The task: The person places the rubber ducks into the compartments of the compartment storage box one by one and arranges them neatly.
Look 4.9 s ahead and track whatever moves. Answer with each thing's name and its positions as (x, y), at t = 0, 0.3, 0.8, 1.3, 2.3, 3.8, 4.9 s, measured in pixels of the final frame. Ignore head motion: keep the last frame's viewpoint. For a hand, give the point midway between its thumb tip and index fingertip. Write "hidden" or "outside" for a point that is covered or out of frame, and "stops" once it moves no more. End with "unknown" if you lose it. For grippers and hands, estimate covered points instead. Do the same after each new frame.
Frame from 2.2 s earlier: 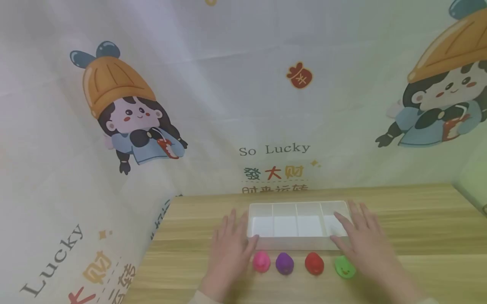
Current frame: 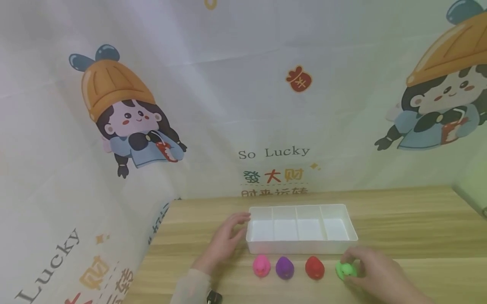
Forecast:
green rubber duck: (346, 270) (346, 270) (343, 264) (337, 258) (318, 246) (288, 232) (272, 228)
right hand: (330, 263) (329, 264) (325, 257) (320, 249) (303, 239) (276, 227) (260, 223)

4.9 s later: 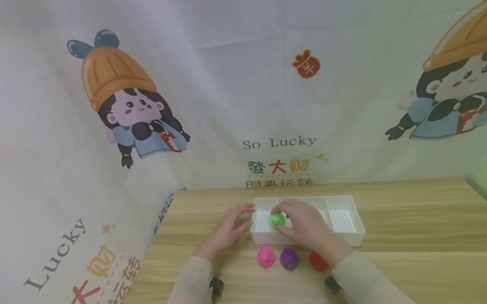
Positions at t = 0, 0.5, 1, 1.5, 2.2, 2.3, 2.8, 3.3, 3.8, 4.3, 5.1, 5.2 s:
green rubber duck: (277, 220) (272, 217) (270, 216) (268, 217) (267, 220) stops
right hand: (265, 215) (261, 212) (257, 211) (257, 212) (255, 212) (256, 213) (256, 214) (257, 215) (256, 212) (260, 206) (274, 215) (276, 216)

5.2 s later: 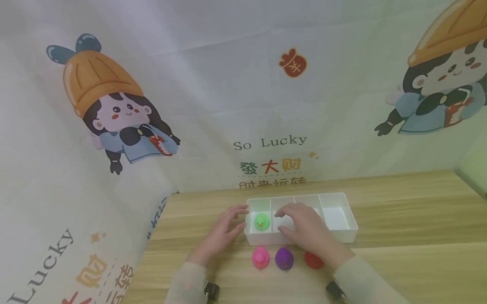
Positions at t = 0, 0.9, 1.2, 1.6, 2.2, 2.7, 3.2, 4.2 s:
right hand: (269, 216) (284, 223) (288, 226) (295, 230) (299, 236) (300, 240) (304, 248) (304, 254)

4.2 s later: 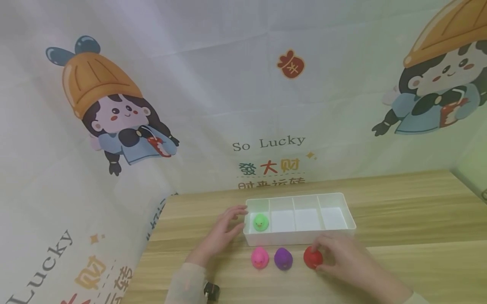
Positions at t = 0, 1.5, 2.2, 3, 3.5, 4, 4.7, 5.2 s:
red rubber duck: (313, 258) (311, 258) (309, 256) (305, 249) (304, 244) (298, 241) (293, 232) (290, 226)
right hand: (303, 253) (300, 253) (296, 249) (293, 245) (292, 238) (287, 235) (282, 226) (280, 222)

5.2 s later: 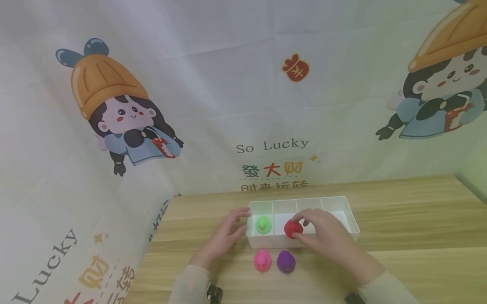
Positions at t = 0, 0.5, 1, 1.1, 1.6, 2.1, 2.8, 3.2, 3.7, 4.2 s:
red rubber duck: (293, 229) (289, 225) (287, 222) stops
right hand: (283, 225) (279, 220) (276, 218) (276, 218) (275, 219) (273, 218) (275, 219) (276, 219) (275, 215) (279, 218)

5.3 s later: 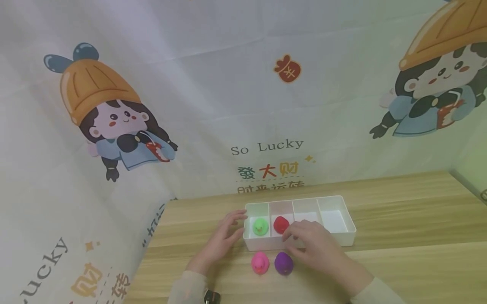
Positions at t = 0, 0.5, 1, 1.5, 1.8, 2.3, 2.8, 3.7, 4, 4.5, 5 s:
purple rubber duck: (284, 263) (284, 263) (283, 264) (283, 263) (283, 263) (284, 262) (285, 258) (291, 243) (292, 240) (298, 231) (302, 227)
right hand: (277, 236) (274, 248) (273, 256) (275, 257) (275, 257) (273, 255) (275, 251) (281, 237) (282, 233) (288, 226) (292, 222)

